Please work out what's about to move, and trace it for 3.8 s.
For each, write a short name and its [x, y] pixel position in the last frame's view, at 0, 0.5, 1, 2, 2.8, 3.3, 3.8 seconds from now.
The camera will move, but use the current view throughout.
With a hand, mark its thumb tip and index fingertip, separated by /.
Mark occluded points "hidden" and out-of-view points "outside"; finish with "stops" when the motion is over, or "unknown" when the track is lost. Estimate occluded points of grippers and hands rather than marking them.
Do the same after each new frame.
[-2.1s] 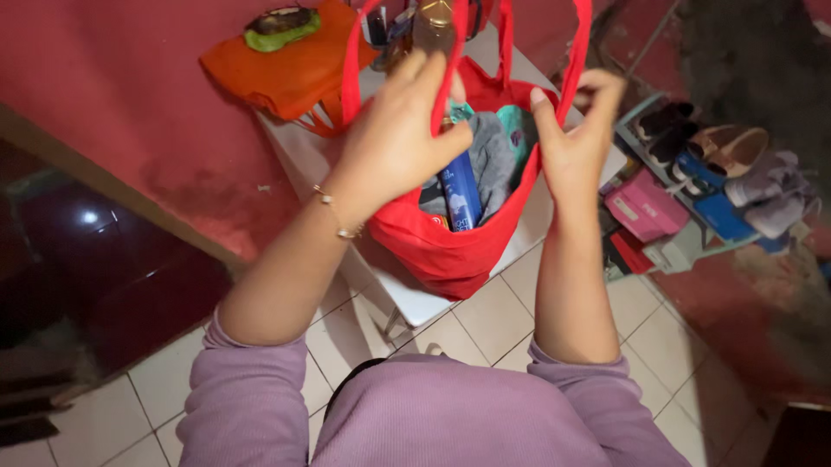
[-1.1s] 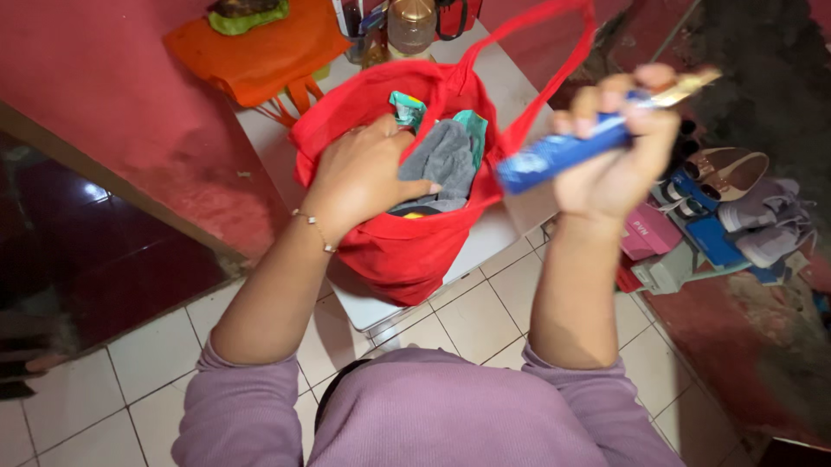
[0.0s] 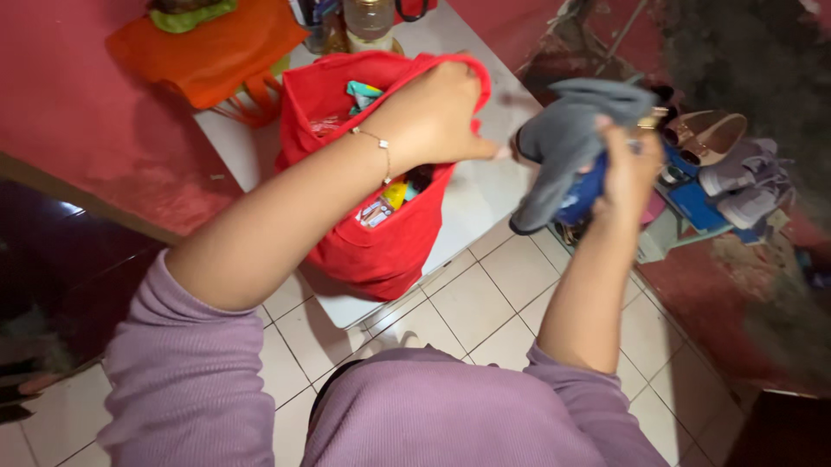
red tote bag: [370, 214] [379, 203] [364, 205] [74, 376] [198, 310] [194, 285] [191, 303]
blue spray bottle: [591, 182] [569, 188] [518, 214] [333, 246] [453, 218] [526, 178] [514, 160]
gray and yellow cloth: [571, 140] [540, 158] [476, 183] [253, 254] [275, 286] stops
left hand: [488, 149]/[457, 112] [482, 120]/[458, 120] [326, 90]/[376, 70] [236, 319]/[172, 242] [258, 262]/[242, 238] [251, 252]/[240, 235] [255, 259]/[242, 244]
right hand: [604, 121]/[618, 124] [575, 140]/[575, 127] [511, 169]/[510, 146] [293, 243]/[287, 213] [459, 181]/[453, 179] [548, 104]/[512, 150] [509, 99]/[506, 145]

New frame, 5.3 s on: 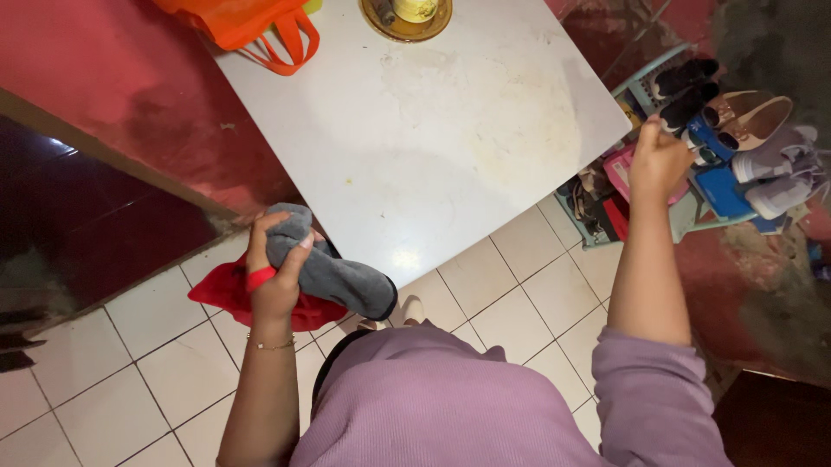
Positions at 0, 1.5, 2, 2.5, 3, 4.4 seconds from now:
red tote bag: [240, 296] [240, 303] [250, 292] [258, 276] [250, 249] [261, 185]
blue spray bottle: hidden [328, 127] [330, 124] [330, 124] [330, 124] [334, 102]
gray and yellow cloth: [331, 269] [331, 264] [350, 254] [475, 176] [505, 78] [403, 104]
amber glass plate: [405, 14] [405, 14] [405, 14] [405, 14] [405, 14] [481, 20]
clear bottle with gold cap: [415, 6] [415, 6] [415, 6] [415, 6] [415, 6] outside
left hand: [307, 240]/[293, 219] [315, 244]/[289, 218] [342, 245]/[310, 212] [333, 230]/[319, 199] [357, 193]/[301, 134] [353, 169]/[330, 120]
right hand: [652, 118]/[645, 150] [317, 107]/[320, 80] [357, 273]/[364, 256] [456, 243]/[464, 216] [485, 102]/[482, 74] [517, 29]/[517, 25]

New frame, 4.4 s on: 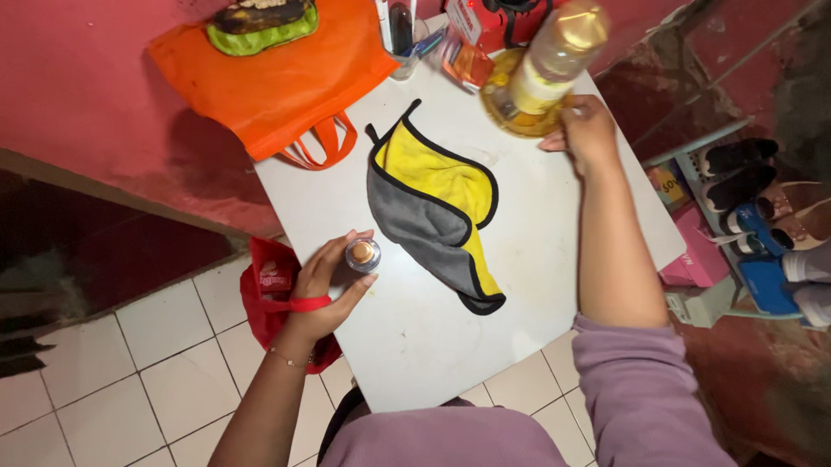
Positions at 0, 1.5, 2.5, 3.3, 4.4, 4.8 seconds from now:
red tote bag: [275, 301] [270, 292] [271, 308] [266, 324] stops
blue spray bottle: [362, 254] [356, 253] [358, 275] [333, 295] stops
gray and yellow cloth: [435, 208] [435, 208] [417, 175] [496, 229] [416, 220] [416, 220]
amber glass plate: [525, 97] [545, 100] stops
clear bottle with gold cap: [554, 62] [575, 60] stops
small orange-red packet: [465, 62] [490, 80] [497, 131] [497, 131] [494, 24] [424, 13]
left hand: [373, 277]/[355, 232] [371, 275]/[358, 229] [377, 287]/[364, 241] [359, 297]/[342, 261] stops
right hand: [563, 109]/[563, 102] [473, 121]/[480, 104] [373, 182]/[372, 144] [493, 202]/[481, 168] [493, 27]/[502, 18] outside

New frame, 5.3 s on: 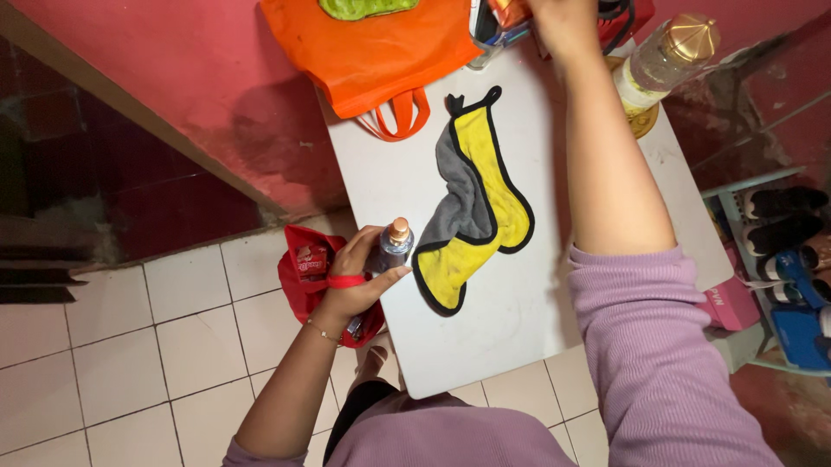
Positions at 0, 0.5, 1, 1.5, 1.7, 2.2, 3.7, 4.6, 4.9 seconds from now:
red tote bag: [316, 279] [309, 279] [310, 283] [308, 290] [301, 296] [259, 317] [274, 334] [300, 350] [308, 342]
blue spray bottle: [393, 245] [391, 247] [387, 251] [352, 257] [334, 255] [324, 284] [362, 291] [538, 353] [679, 323]
gray and yellow cloth: [473, 201] [473, 201] [519, 209] [468, 191] [424, 238] [441, 164] [437, 345] [470, 323] [470, 323]
left hand: [408, 271]/[391, 231] [406, 270]/[389, 231] [401, 272]/[386, 236] [371, 278]/[357, 246] [354, 278]/[339, 244] [343, 297]/[324, 263] [362, 317]/[359, 272] [402, 343]/[410, 319] [404, 338]/[412, 320]
right hand: outside [547, 14]/[573, 4] [522, 183]/[520, 149] [464, 160]/[468, 121] [414, 209]/[402, 168] [442, 135]/[452, 92] [434, 319]/[426, 276] [602, 287]/[566, 304] [788, 300]/[692, 297]

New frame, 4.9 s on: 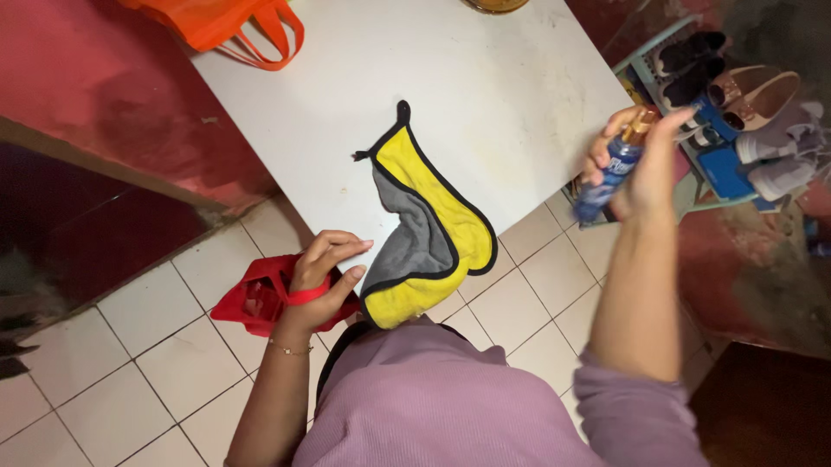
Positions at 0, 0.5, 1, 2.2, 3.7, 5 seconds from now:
blue spray bottle: [613, 169] hidden hidden [622, 165] [308, 254] [314, 258]
gray and yellow cloth: [418, 227] [418, 227] [418, 227] [418, 227] [560, 150] [511, 120]
left hand: [365, 267]/[368, 247] [366, 261]/[369, 243] [365, 261]/[369, 243] [366, 271]/[365, 250] [337, 259]/[317, 222] [342, 262]/[324, 227]
right hand: [697, 109]/[617, 139] [644, 85]/[632, 133] [681, 61]/[669, 100] [560, 91]/[565, 115] [570, 102]/[587, 69] [511, 71]/[511, 35]

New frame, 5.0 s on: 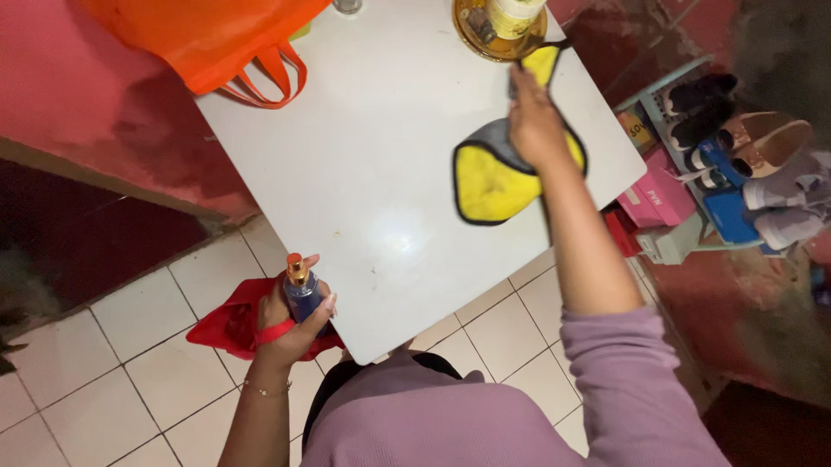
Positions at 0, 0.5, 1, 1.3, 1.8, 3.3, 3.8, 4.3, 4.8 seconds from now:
red tote bag: [247, 322] [249, 322] [243, 316] [242, 320] [236, 318] [201, 358] [206, 356] [230, 346] [234, 350]
blue spray bottle: [303, 293] [314, 288] [309, 287] [309, 286] [307, 287] [257, 325] [266, 323] [314, 328] [438, 291]
gray and yellow cloth: [513, 153] [429, 134] [424, 97] [454, 154] [449, 142] [373, 289] [383, 300] [354, 314] [354, 314]
left hand: [331, 299]/[315, 260] [342, 296]/[325, 257] [338, 294]/[323, 257] [338, 296]/[324, 258] [337, 294]/[324, 258] [288, 324]/[265, 288] [296, 324]/[276, 287] [337, 349]/[328, 319] [324, 347]/[342, 341]
right hand: [515, 106]/[517, 70] [409, 77]/[400, 37] [426, 44]/[436, 4] [460, 109]/[466, 68] [440, 87]/[441, 45] [373, 248]/[351, 200] [407, 274]/[385, 239] [308, 341]/[293, 314] [460, 218]/[424, 246]

